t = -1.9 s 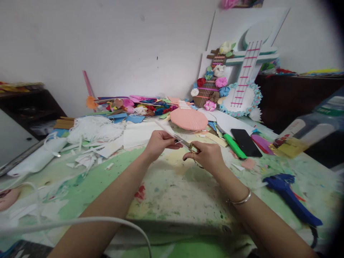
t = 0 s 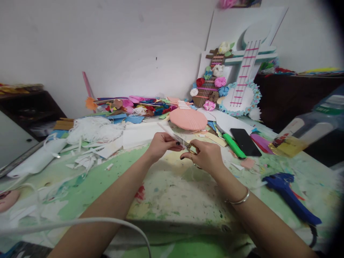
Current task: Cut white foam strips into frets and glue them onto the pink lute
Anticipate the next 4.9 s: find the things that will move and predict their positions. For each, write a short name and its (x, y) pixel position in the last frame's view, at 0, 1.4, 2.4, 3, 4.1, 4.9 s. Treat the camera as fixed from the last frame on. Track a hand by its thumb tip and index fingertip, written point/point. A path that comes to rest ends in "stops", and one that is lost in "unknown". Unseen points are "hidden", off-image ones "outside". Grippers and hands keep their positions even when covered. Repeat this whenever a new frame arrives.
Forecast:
right hand: (180, 155)/(191, 148) (177, 150)/(188, 143) (178, 149)/(188, 141) (181, 147)/(190, 144) (182, 149)/(191, 142) (181, 150)/(192, 145)

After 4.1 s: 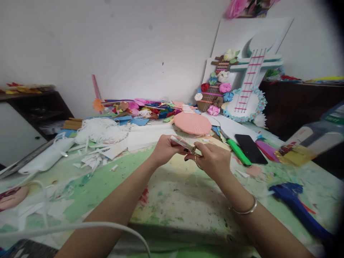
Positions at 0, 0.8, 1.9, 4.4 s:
gold-handled scissors: (191, 149) (192, 150) (214, 145) (216, 152)
white foam strip: (180, 142) (181, 144) (177, 129) (179, 139)
left hand: (187, 150)/(189, 147) (188, 153)/(190, 151) (172, 131)/(170, 128) (169, 142)/(170, 144)
right hand: (187, 154)/(196, 147) (186, 155)/(197, 150) (217, 150)/(217, 142) unknown

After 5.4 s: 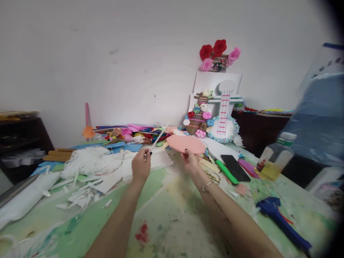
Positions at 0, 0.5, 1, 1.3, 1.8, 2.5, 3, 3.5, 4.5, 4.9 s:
white foam strip: (156, 140) (155, 152) (185, 190) (182, 188) (176, 188) (175, 191) (177, 191) (184, 182) (193, 172) (194, 172)
pink lute: (185, 143) (179, 211) (177, 232) stops
left hand: (149, 153)/(150, 153) (149, 160)/(151, 157) (170, 195)/(170, 196) (163, 197)/(166, 193) (152, 197)/(156, 196) (139, 180)/(137, 184) (156, 183)/(157, 185) (162, 170)/(168, 174) (166, 180)/(165, 185) (138, 162)/(136, 163)
right hand: (189, 147)/(188, 148) outside/(194, 244) (222, 251)/(213, 244) (187, 189)/(180, 187) (187, 183)/(182, 187) (188, 185)/(181, 188) (190, 186)/(183, 189) (197, 181)/(192, 179) (202, 176)/(199, 174) (200, 177)/(198, 176)

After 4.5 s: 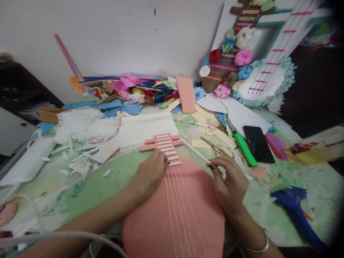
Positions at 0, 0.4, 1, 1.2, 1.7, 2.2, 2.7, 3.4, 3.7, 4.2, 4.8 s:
white foam strip: (203, 158) (204, 157) (199, 164) (190, 163) (182, 171) (179, 172) stops
left hand: (166, 161)/(165, 165) (127, 141)/(125, 141) (125, 154)/(120, 156) (125, 156)/(122, 158) (133, 169)/(133, 168) (152, 177)/(157, 176) (150, 179)/(156, 178) (153, 182)/(156, 174) (149, 175)/(153, 177) (118, 162)/(121, 156) (151, 178)/(155, 180)
right hand: (214, 165)/(211, 164) (211, 165)/(208, 163) (204, 166)/(200, 163) (202, 167)/(197, 166) (198, 168)/(189, 170) (196, 167)/(187, 170) (196, 169)/(184, 172) stops

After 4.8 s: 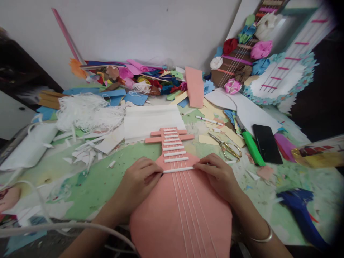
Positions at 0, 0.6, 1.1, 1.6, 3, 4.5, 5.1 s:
gold-handled scissors: (226, 146) (226, 146) (226, 146) (226, 146) (226, 146) (227, 147) (293, 145)
white foam strip: (186, 168) (186, 169) (189, 169) (195, 167) (197, 167) (209, 167) (216, 155)
left hand: (159, 172)/(163, 175) (159, 172)/(163, 174) (179, 174)/(182, 174) (190, 172)/(192, 173) (190, 174)/(197, 172) (192, 174)/(195, 172) (190, 165)/(205, 162)
right hand: (206, 165)/(192, 168) (205, 165)/(192, 168) (203, 165)/(192, 169) (205, 165)/(195, 166) (205, 167)/(198, 169) (231, 152)/(231, 152) (274, 153)/(271, 147)

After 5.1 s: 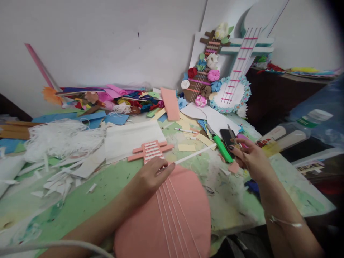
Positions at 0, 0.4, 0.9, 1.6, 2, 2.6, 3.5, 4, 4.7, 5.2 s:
gold-handled scissors: (236, 142) (214, 188) (205, 183) (204, 182) (204, 182) (202, 182) (240, 161) (231, 153) (194, 137) (195, 140)
white foam strip: (185, 158) (199, 151) (207, 155) (207, 155) (207, 155) (210, 155) (209, 169) (200, 152) (187, 144) (187, 146)
short white foam piece: hidden hidden hidden hidden hidden (190, 163) hidden hidden (183, 145) (184, 148)
left hand: (167, 172)/(177, 166) (178, 165)/(190, 160) (186, 169)/(196, 164) (189, 169)/(196, 163) (189, 169)/(197, 163) (188, 170)/(195, 166) (205, 166)/(206, 164) (208, 147)/(206, 146) (188, 148)/(187, 146) (187, 147)/(185, 151)
right hand: (229, 150)/(229, 145) (208, 198)/(209, 199) (198, 183)/(202, 191) (195, 181)/(202, 189) (194, 183)/(202, 191) (193, 183)/(205, 194) (245, 156)/(235, 159) (224, 149)/(225, 152) (188, 142)/(190, 137) (187, 144)/(191, 139)

